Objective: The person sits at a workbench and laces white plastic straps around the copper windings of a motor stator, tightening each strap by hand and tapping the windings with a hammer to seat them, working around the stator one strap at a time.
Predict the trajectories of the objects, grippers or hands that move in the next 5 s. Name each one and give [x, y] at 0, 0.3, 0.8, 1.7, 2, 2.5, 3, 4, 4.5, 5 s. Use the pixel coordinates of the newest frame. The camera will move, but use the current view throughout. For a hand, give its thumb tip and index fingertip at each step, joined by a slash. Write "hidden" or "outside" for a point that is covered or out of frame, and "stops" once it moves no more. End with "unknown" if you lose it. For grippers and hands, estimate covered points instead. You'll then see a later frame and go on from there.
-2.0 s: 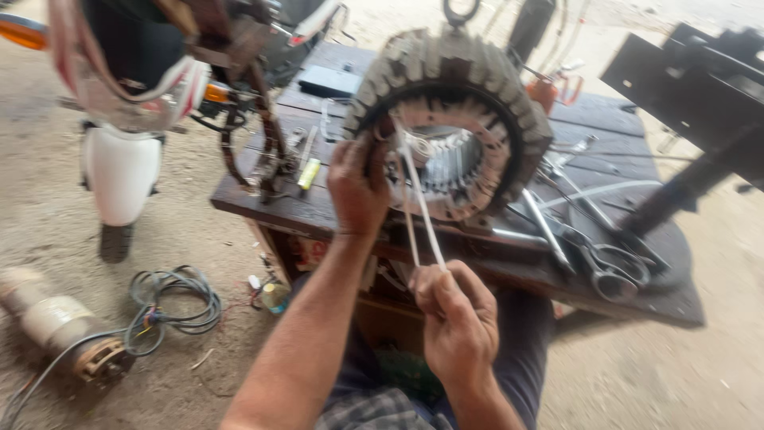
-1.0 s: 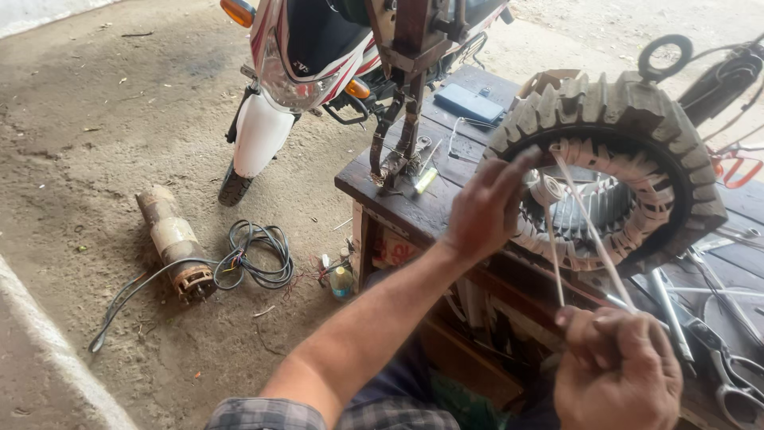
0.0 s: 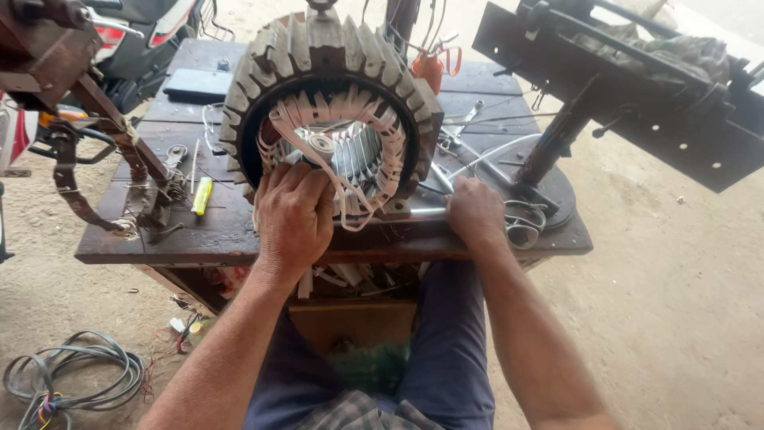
white lacing strap: [332, 174] [331, 174] [316, 157] [322, 156] [323, 157] [315, 166] [291, 163] [299, 164] [302, 157] [343, 165]
metal hammer with red face: [444, 182] [469, 193] [420, 242] [283, 209] [289, 198] [312, 235] [483, 155] hidden hidden [414, 252]
left hand: [330, 183]/[327, 182] [332, 186]/[329, 187] [331, 183]/[329, 184] [333, 183]/[329, 190] [337, 186]/[331, 188] [310, 186]/[315, 183] [277, 181]/[268, 155] [271, 176]/[253, 132] [299, 181]/[307, 167] [349, 185]/[354, 173]
right hand: [448, 195]/[459, 192] [488, 218]/[498, 221] [455, 280]/[459, 266] [357, 228]/[349, 198] [359, 224]/[345, 195] [378, 239]/[376, 221] [497, 200]/[497, 202] unknown

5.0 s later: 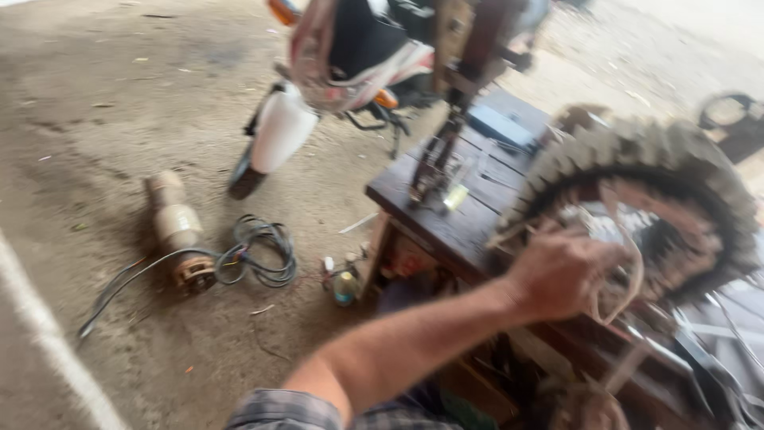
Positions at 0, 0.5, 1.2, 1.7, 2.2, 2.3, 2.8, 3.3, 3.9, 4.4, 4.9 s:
white lacing strap: [633, 251] [587, 198] [575, 195] [570, 194] [559, 187] [559, 193] [559, 193] [583, 197] [569, 213] [561, 212] [575, 210]
metal hammer with red face: [628, 363] [598, 297] [588, 272] [608, 270] [612, 265] [591, 260] [710, 390] [713, 344] [730, 363] stops
left hand: [628, 268]/[635, 262] [649, 142]/[676, 140] [606, 117]/[591, 126] [599, 113]/[572, 132] [585, 89]/[562, 123] [587, 85]/[561, 128] [566, 104]/[560, 132] [603, 137]/[603, 148] [527, 206]/[542, 203] [520, 213]/[530, 210] [531, 222]/[540, 215]
right hand: [606, 379]/[573, 384] [578, 322]/[541, 330] [564, 283]/[526, 287] [571, 282]/[529, 284] [575, 280]/[530, 284] [564, 275]/[524, 285] [690, 424]/outside [700, 338]/[735, 354] [585, 218]/[607, 203] [596, 208]/[596, 203] [615, 209]/[607, 217]

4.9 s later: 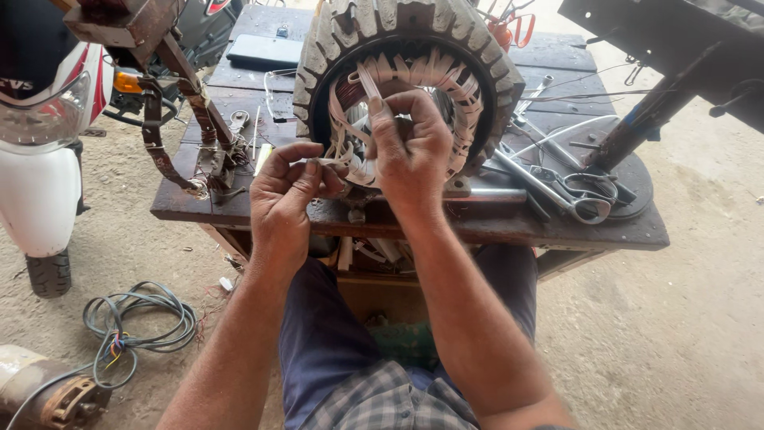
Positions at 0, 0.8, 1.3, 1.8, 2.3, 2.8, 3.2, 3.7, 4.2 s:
white lacing strap: [344, 125] [395, 109] [430, 110] [433, 108] [434, 124] [428, 147] [414, 161] [423, 157] [427, 136]
left hand: [314, 163]/[319, 149] [285, 143]/[224, 78] [377, 162]/[338, 87] [371, 168]/[303, 95] [365, 130]/[298, 69] [355, 99]/[281, 64] [350, 100]/[315, 79] [361, 125]/[328, 100] [411, 167]/[411, 163]
right hand: [374, 103]/[376, 115] [436, 165]/[416, 166] [500, 169]/[472, 179] [499, 154]/[491, 183] [496, 195]/[470, 204] [507, 240]/[467, 257] [471, 265]/[443, 282] [485, 256]/[459, 274] [536, 177]/[540, 170]

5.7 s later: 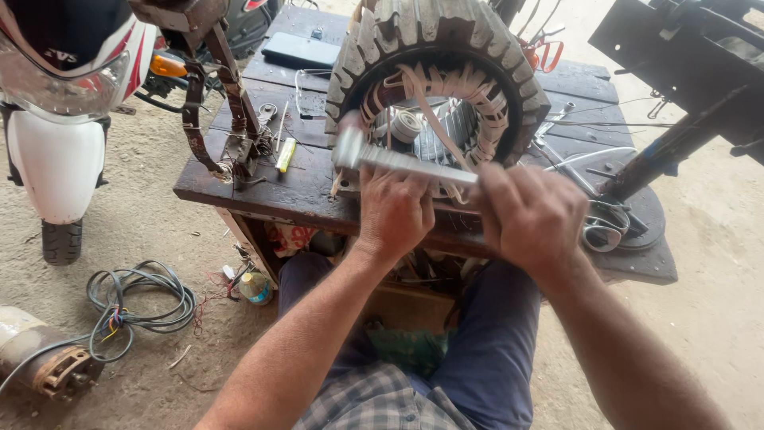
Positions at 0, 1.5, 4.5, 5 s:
white lacing strap: [436, 125] [439, 130] [379, 113] [404, 151]
metal hammer with red face: [418, 167] [450, 150] [499, 250] [534, 189]
left hand: [431, 180]/[433, 181] [437, 179]/[437, 175] outside/[339, 34] [400, 152]/[401, 151]
right hand: [472, 179]/[491, 175] [486, 165]/[516, 168] [480, 284]/[456, 296] [531, 211]/[543, 199]

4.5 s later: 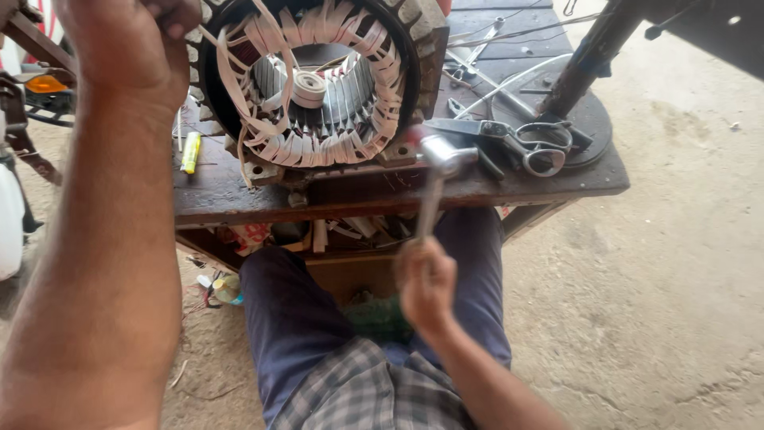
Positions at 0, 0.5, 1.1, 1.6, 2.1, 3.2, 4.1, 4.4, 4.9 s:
white lacing strap: [245, 84] [268, 125] [260, 133] [256, 136] [240, 129] [246, 124] [244, 124] [249, 127] [257, 118]
metal hammer with red face: [430, 205] [457, 128] [437, 142] stops
left hand: outside [261, 128]/[267, 125] [261, 137]/[271, 137] [254, 143]/[264, 146] [222, 134]/[242, 135] [225, 132]/[245, 131] [217, 126]/[239, 130] stops
right hand: [418, 246]/[400, 262] [462, 152]/[473, 135] [475, 98]/[470, 89] [550, 109]/[532, 106] [289, 106]/[290, 82] [273, 65]/[280, 66] [269, 67]/[290, 59] [272, 65]/[275, 67] [274, 84]/[284, 92]

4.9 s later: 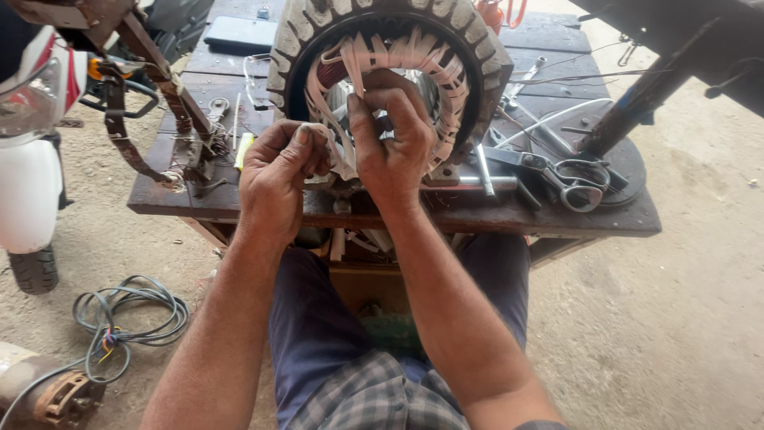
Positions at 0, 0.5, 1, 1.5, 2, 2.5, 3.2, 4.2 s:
white lacing strap: [334, 129] [336, 124] [351, 99] [350, 105] [361, 123] [374, 134] [360, 154] [426, 150]
left hand: [301, 130]/[318, 137] [302, 129]/[317, 137] [278, 126]/[295, 134] [274, 124]/[296, 128] [330, 127]/[325, 63] [340, 86]/[316, 28] [323, 63]/[324, 58] [389, 181]/[388, 171]
right hand: [356, 101]/[363, 109] [351, 105]/[356, 106] [334, 145]/[350, 138] [355, 154]/[358, 179] [374, 195]/[373, 215] [406, 232]/[394, 252] [383, 278]/[369, 298] [502, 222]/[478, 248]

